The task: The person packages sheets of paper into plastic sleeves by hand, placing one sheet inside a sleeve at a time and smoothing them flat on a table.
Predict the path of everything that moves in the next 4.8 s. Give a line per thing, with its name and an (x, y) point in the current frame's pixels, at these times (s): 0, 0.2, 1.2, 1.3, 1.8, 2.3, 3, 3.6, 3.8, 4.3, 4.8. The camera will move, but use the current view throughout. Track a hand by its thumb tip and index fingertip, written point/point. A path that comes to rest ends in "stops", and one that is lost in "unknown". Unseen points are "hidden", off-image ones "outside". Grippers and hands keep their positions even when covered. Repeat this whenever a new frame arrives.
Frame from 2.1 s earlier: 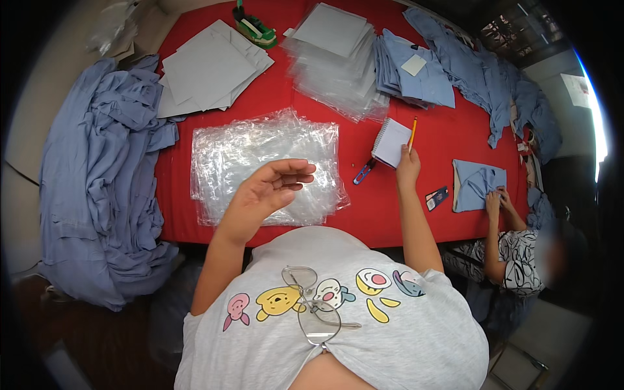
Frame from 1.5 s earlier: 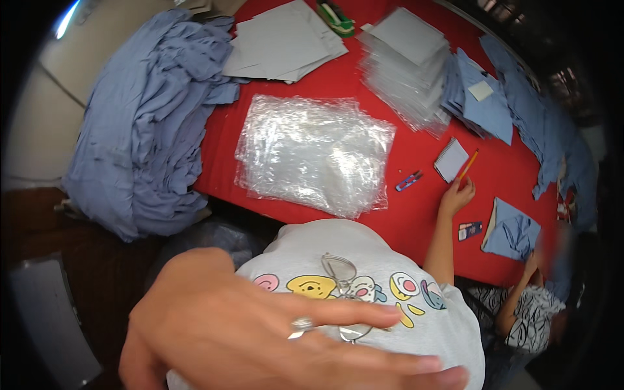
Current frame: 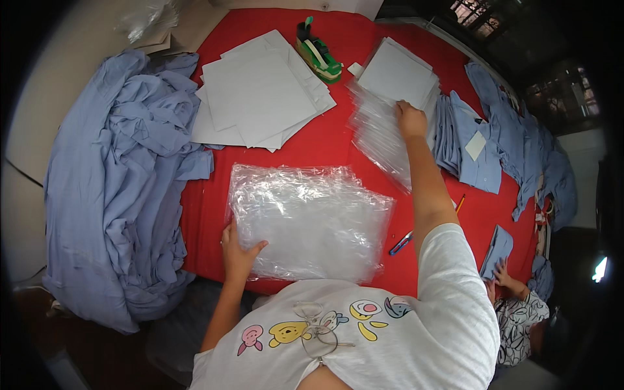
white paper sheet: (396, 74) (399, 75) (346, 261) (342, 266) (341, 242) (327, 249) (325, 245) (325, 245) (325, 245) (325, 245) (339, 249)
clear plastic sleeve: (393, 81) (396, 82) (350, 255) (347, 259) (347, 237) (334, 242) (334, 238) (330, 232) (330, 233) (330, 227) (326, 233)
left hand: (258, 240)/(235, 221) (272, 243)/(258, 234) (276, 320)/(277, 320) (283, 331)/(283, 330) (305, 245)/(287, 228) (299, 242)/(284, 212) unknown
right hand: (393, 109)/(399, 102) (403, 115)/(406, 108) (387, 219)/(376, 219) (398, 229)/(389, 224) (381, 252)/(389, 247) (384, 253)/(386, 254) (417, 251)/(421, 250) (414, 223)/(423, 207) (405, 228)/(404, 219) (378, 221)/(376, 220) (377, 239)/(384, 246)

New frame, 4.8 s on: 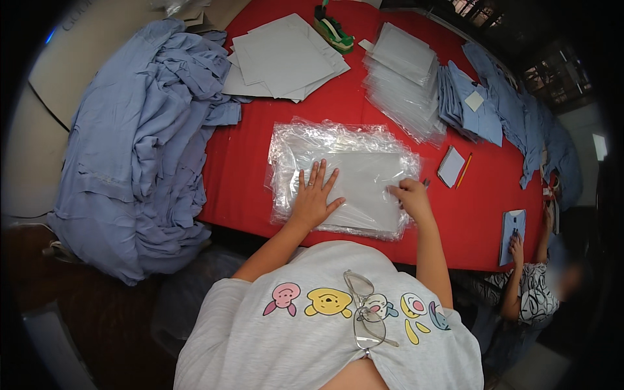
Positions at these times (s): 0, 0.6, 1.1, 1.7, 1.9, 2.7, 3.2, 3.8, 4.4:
white paper sheet: (357, 190) (354, 68) (281, 55) stops
white paper sheet: (403, 52) (403, 52) (403, 52) (403, 52) (403, 52) (403, 52) (375, 41) (357, 200) (347, 198)
clear plastic sleeve: (400, 58) (400, 58) (400, 58) (400, 58) (400, 58) (400, 58) (380, 51) (363, 199) (355, 198)
left hand: (343, 200)/(336, 169) (343, 199)/(335, 169) (345, 198)/(337, 168) (384, 209)/(389, 178) (377, 199)/(380, 169) (350, 199)/(348, 167) (346, 191)/(343, 162) (330, 184)/(322, 164) (353, 214)/(351, 183)
right hand: (391, 187)/(399, 194) (401, 89)/(398, 85) (415, 186)/(419, 176) (379, 225)/(393, 193) (376, 226)/(385, 195) (396, 76)/(401, 57) (413, 84)/(403, 79) (402, 201)/(410, 188) (412, 199)/(416, 201)

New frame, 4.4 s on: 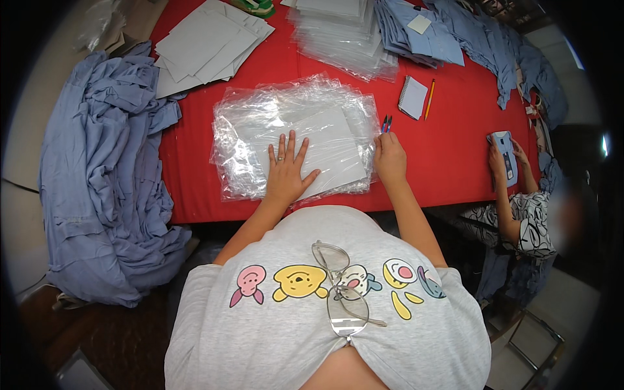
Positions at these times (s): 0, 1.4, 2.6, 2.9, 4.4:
white paper sheet: (307, 156) (408, 116) (201, 38) stops
clear plastic sleeve: (316, 153) (296, 146) (305, 142) stops
left hand: (318, 171)/(307, 139) (315, 170)/(302, 137) (342, 154)/(340, 120) (341, 155)/(340, 122) (340, 169)/(332, 125)
right hand: (378, 139)/(382, 141) (448, 99)/(444, 101) (368, 142)/(373, 141) (343, 151)/(349, 141) (359, 169)/(351, 152)

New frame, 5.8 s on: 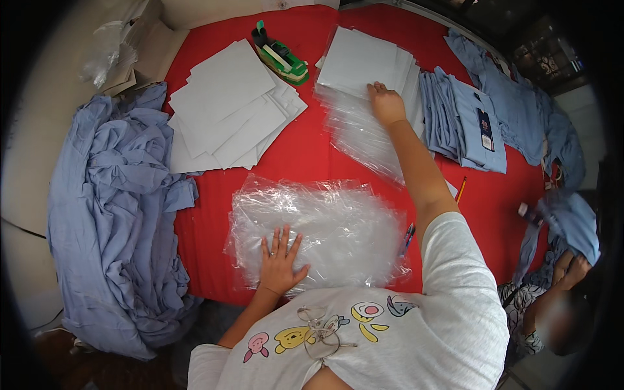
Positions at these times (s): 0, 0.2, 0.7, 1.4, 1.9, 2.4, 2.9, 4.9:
white paper sheet: (359, 61) (345, 75) (326, 157) (311, 266) (301, 249) stops
clear plastic sleeve: (357, 69) (343, 83) (333, 156) (326, 248) (309, 215) (316, 224) (313, 221) (328, 235)
left hand: (308, 265)/(300, 235) (306, 264)/(298, 234) (303, 252)/(293, 225) (278, 257)/(271, 234) (321, 251)/(293, 230) (315, 248)/(287, 231) (320, 242)/(288, 226) (326, 252)/(296, 236)
right hand: (368, 99)/(370, 84) (365, 113)/(360, 103) (405, 162)/(393, 160) (403, 206)/(395, 199) (352, 224)/(355, 198) (373, 218)/(363, 212) (351, 236)/(359, 206) (370, 181)/(383, 155)

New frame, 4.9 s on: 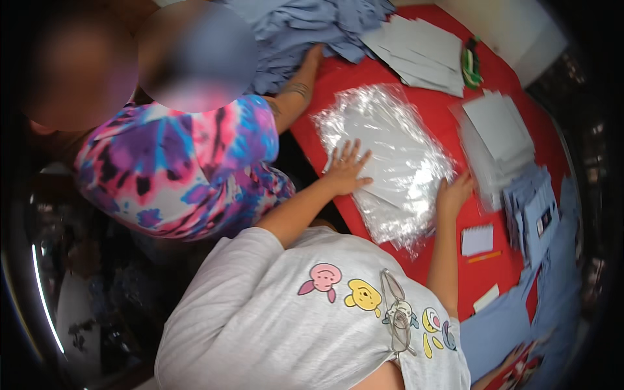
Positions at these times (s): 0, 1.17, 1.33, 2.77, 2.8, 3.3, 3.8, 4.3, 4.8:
white paper sheet: (378, 166) (378, 166) (396, 157) (465, 53) stops
clear plastic sleeve: (388, 174) (393, 163) (395, 162) (408, 175) stops
left hand: (374, 181)/(372, 150) (373, 182)/(373, 149) (373, 181)/(373, 148) (429, 209)/(440, 178) (430, 212)/(442, 181) (428, 220)/(447, 193) (427, 214)/(443, 187) (440, 196)/(450, 175) (432, 236)/(442, 207)
right hand: (446, 177)/(469, 171) (420, 177)/(416, 173) (427, 166)/(435, 155) (500, 213)/(504, 202) (490, 217)/(495, 205) (465, 208)/(480, 197) (463, 222)/(459, 222) (449, 210)/(451, 196) (468, 183)/(477, 159)

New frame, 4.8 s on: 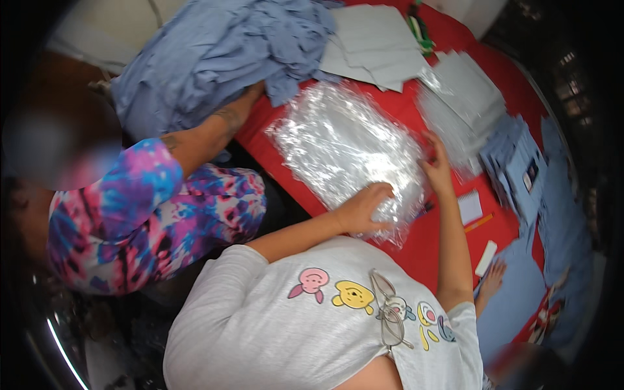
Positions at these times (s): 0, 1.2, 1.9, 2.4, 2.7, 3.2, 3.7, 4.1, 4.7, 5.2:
left hand: (386, 224)/(391, 195) (376, 201)/(368, 200) (355, 184)/(350, 152) (371, 198)/(379, 164) (375, 201)/(381, 169) (370, 205)/(384, 180) (373, 218)/(381, 180) (377, 218)/(381, 181) (384, 218)/(387, 180) (376, 210)/(380, 178)
right hand: (421, 161)/(425, 136) (391, 155)/(404, 132) (427, 190)/(429, 179) (417, 179)/(413, 159) (418, 176)/(418, 172) (421, 176)/(423, 172) (427, 187)/(419, 183) (429, 183)/(429, 174) (405, 216)/(406, 222) (413, 213)/(405, 221)

